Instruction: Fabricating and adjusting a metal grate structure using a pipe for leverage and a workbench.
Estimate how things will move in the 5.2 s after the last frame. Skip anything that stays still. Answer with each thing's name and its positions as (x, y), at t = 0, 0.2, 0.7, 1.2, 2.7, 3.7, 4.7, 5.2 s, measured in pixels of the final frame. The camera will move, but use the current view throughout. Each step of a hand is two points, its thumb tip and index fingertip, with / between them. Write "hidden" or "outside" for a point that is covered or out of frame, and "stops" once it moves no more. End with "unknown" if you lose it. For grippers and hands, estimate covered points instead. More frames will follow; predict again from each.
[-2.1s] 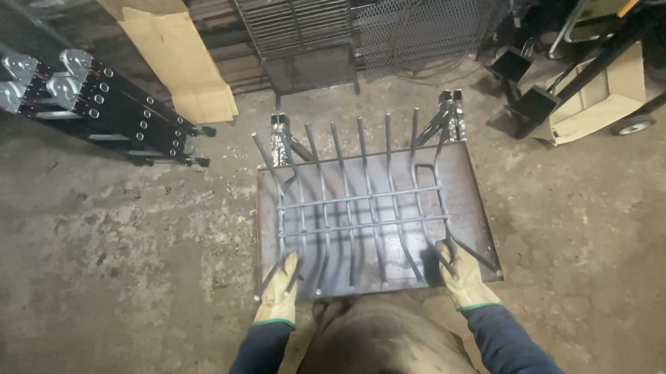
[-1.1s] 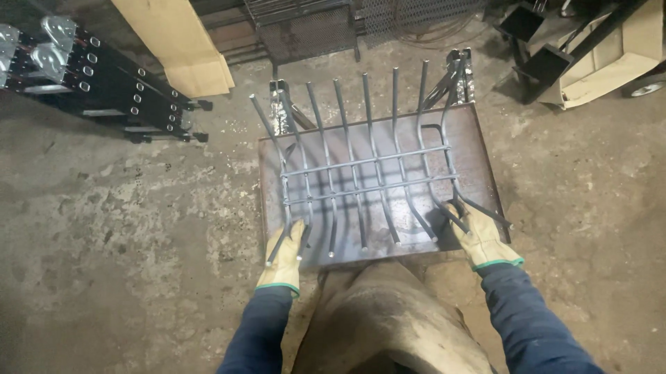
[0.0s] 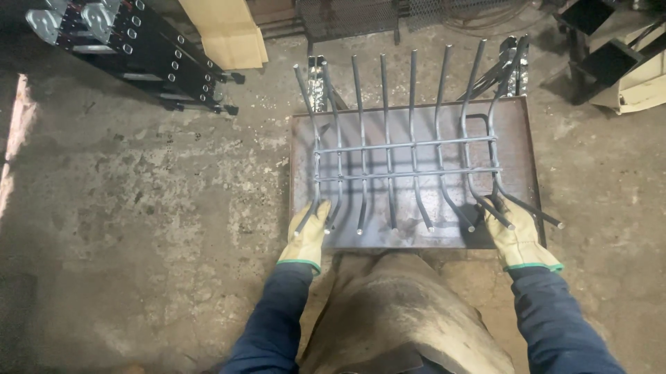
welded metal grate with legs: (402, 160) (401, 160) (400, 162) (400, 160) (397, 155) (396, 153) (391, 127) (391, 127)
left hand: (327, 203)/(327, 205) (327, 203)/(323, 205) (327, 205)/(321, 205) (327, 204)/(322, 205) (327, 204)/(322, 200) (325, 211)/(320, 205) (318, 242)/(300, 240) (319, 289)/(318, 297)
right hand: (506, 195)/(497, 193) (505, 195)/(496, 193) (504, 194)/(495, 193) (489, 203)/(490, 199) (483, 200)/(485, 197) (470, 210)/(489, 223) (471, 221)/(484, 207) (479, 217)/(490, 197)

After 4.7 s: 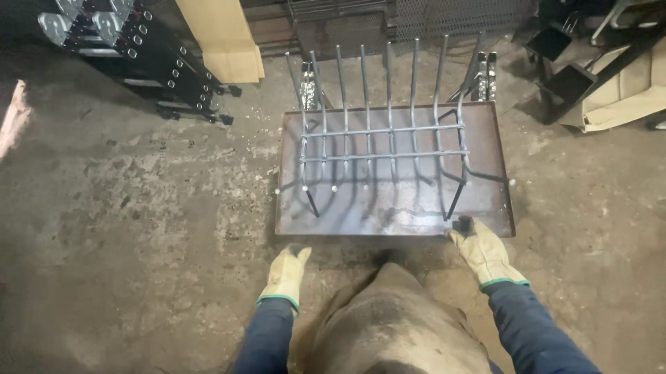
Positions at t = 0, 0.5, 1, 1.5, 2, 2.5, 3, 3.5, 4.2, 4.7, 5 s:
welded metal grate with legs: (382, 143) (382, 143) (393, 77) (394, 73) (392, 69) (390, 71) (390, 59) (395, 64) stops
left hand: (308, 249)/(290, 247) (306, 298)/(304, 306) (304, 304)/(304, 309) (304, 305)/(303, 315) (305, 306)/(305, 316) (308, 308)/(306, 319) (312, 307)/(309, 317) (314, 308)/(311, 319) (315, 313)/(310, 323) stops
right hand: (453, 233)/(465, 221) (459, 227)/(470, 209) (512, 75)/(522, 68) (512, 79)/(518, 78) (510, 85)/(516, 83) (533, 134)/(539, 131) (534, 166)/(541, 161) (525, 172)/(532, 166) (527, 171)/(535, 164) (514, 167)/(523, 159) (511, 164)/(520, 156)

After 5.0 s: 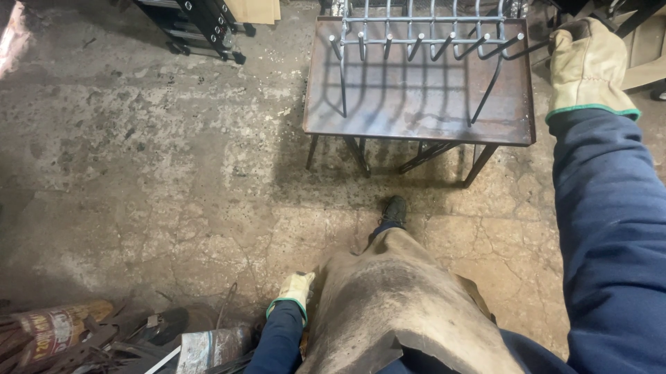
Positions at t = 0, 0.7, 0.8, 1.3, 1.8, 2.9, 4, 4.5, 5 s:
welded metal grate with legs: (423, 29) (424, 33) (423, 33) (424, 32) (420, 35) (386, 105) (378, 118) (350, 265) outside
left hand: (314, 272)/(311, 280) (315, 273)/(307, 281) (314, 274)/(307, 282) (315, 272)/(309, 282) (315, 274)/(311, 284) (474, 193)/(443, 174) (397, 154)/(387, 146) (342, 330)/(362, 326) outside
right hand: (529, 140)/(539, 133) (530, 137)/(541, 129) (530, 136)/(542, 128) (523, 132)/(535, 123) (508, 80)/(526, 68) (496, 122)/(499, 113) (472, 90)/(458, 93) (512, 243)/(498, 260) (447, 293)/(436, 332)

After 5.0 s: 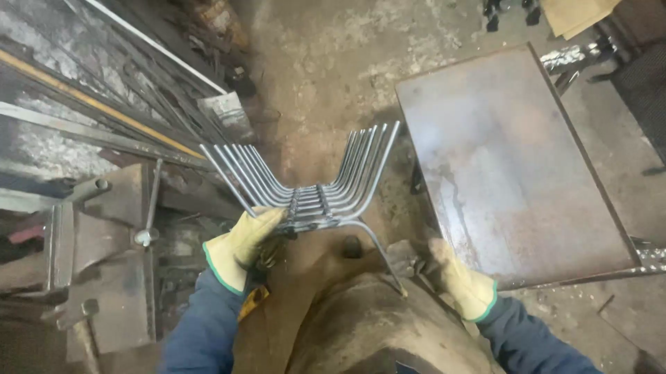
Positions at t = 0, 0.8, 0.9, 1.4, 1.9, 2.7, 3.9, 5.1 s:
welded metal grate with legs: (309, 203) (287, 257) (285, 265) (265, 288) (202, 313) (188, 269) (270, 213) (248, 220)
left hand: (275, 223)/(285, 214) (236, 267)/(255, 290) (225, 277)/(249, 302) (180, 315)/(202, 343) (134, 335)/(169, 346) outside outside (197, 315)/(208, 317)
right hand: (428, 253)/(388, 260) (323, 217)/(319, 214) (308, 232)/(311, 215) (286, 256)/(292, 223) (313, 290)/(323, 287) (266, 215)/(264, 225) (325, 165)/(327, 170) (290, 179)/(297, 187)

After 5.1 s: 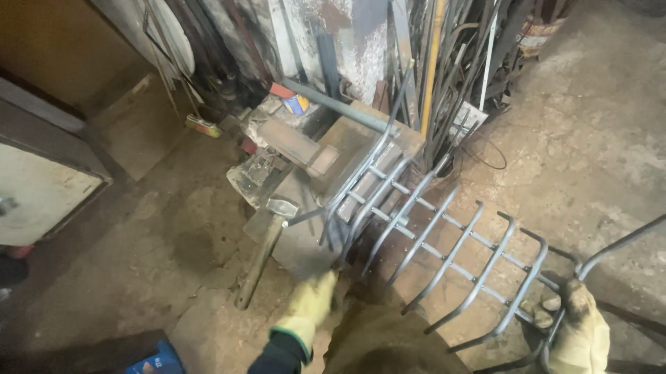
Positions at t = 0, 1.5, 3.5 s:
welded metal grate with legs: (437, 249) (451, 256) (438, 260)
left hand: (331, 277)/(325, 280) (386, 289)/(377, 295) outside
right hand: (579, 290)/(559, 294) outside/(665, 282) (625, 235)/(602, 232)

